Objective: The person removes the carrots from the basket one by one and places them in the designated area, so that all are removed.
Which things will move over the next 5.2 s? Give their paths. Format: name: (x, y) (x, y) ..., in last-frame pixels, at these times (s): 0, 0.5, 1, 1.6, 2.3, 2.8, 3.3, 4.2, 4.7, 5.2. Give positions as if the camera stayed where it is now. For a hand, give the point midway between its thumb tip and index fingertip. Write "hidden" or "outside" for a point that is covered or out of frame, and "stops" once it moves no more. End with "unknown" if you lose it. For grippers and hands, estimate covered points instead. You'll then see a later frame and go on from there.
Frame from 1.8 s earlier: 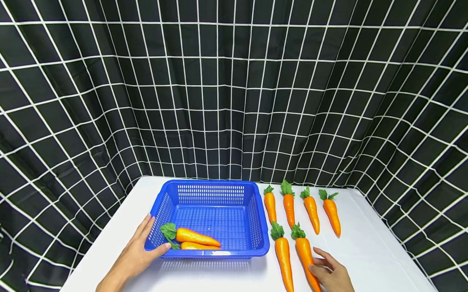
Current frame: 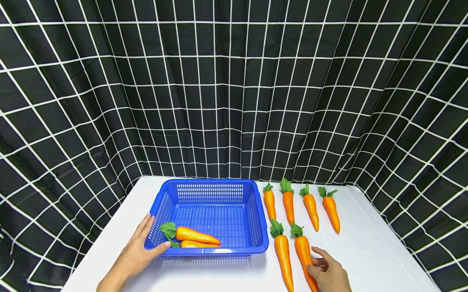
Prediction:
orange toy carrot with green leaves: (304, 255) (304, 256) (299, 238) stops
orange toy carrot with green leaves: (192, 236) (192, 236) (192, 236) (192, 236) (192, 236) (192, 236) (192, 236) (193, 231) (189, 215) (202, 201)
right hand: (313, 259) (316, 256) (322, 224) (277, 181) (210, 181) (191, 211) (193, 228) (196, 231) (192, 213) (208, 197)

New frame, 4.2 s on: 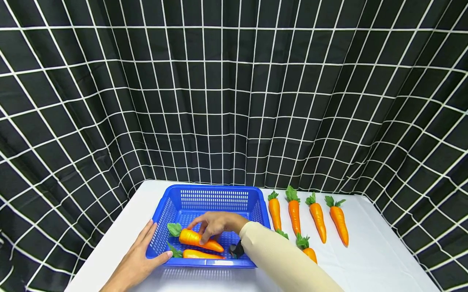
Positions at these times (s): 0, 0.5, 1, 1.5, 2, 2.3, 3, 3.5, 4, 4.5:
orange toy carrot with green leaves: (196, 239) (192, 222) (206, 210) (223, 216) (248, 219) (263, 222) (297, 230) (321, 233) (334, 237) (342, 241)
right hand: (198, 239) (196, 221) (213, 205) (230, 211) (256, 214) (272, 218) (307, 226) (332, 229) (345, 233) (351, 237)

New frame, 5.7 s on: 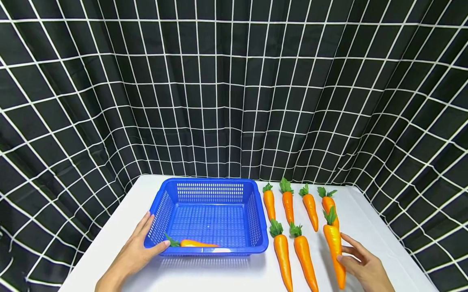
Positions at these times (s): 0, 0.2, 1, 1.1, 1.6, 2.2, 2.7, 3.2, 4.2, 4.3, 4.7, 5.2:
orange toy carrot with green leaves: (335, 248) (333, 250) (332, 256) (332, 256) (331, 258) (327, 256) (328, 258) (321, 248) stops
right hand: (343, 245) (341, 247) (335, 255) (335, 255) (336, 257) (335, 256) (332, 257) (341, 239) (277, 186) (271, 184) (246, 177) (226, 181)

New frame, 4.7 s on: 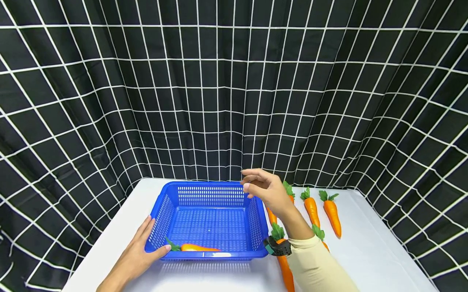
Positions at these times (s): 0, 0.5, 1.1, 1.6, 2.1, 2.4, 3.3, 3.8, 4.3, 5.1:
orange toy carrot with green leaves: (195, 248) (195, 248) (195, 248) (195, 248) (195, 248) (195, 248) (198, 249) (199, 249) (203, 244) (210, 213)
right hand: (248, 180) (227, 184) (208, 199) (198, 212) (193, 225) (194, 232) (198, 249) (200, 249) (201, 241) (214, 203)

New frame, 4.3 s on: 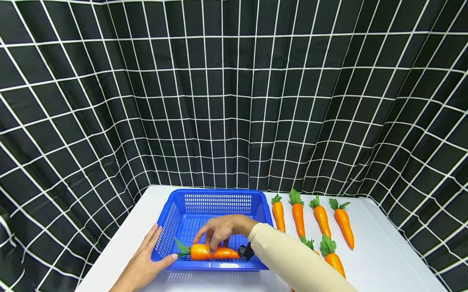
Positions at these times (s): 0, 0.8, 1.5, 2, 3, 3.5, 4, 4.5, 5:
orange toy carrot with green leaves: (208, 252) (216, 221) (256, 227) (282, 226) (331, 227) (351, 235) (366, 246) (371, 258) (374, 264)
right hand: (207, 250) (220, 211) (261, 215) (289, 215) (340, 217) (359, 222) (374, 232) (377, 245) (380, 254)

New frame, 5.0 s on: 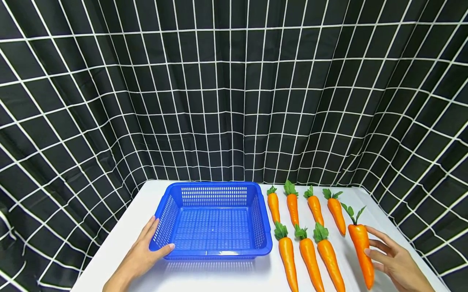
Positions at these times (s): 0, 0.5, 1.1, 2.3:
right hand: (368, 239) (367, 243) (365, 249) unknown

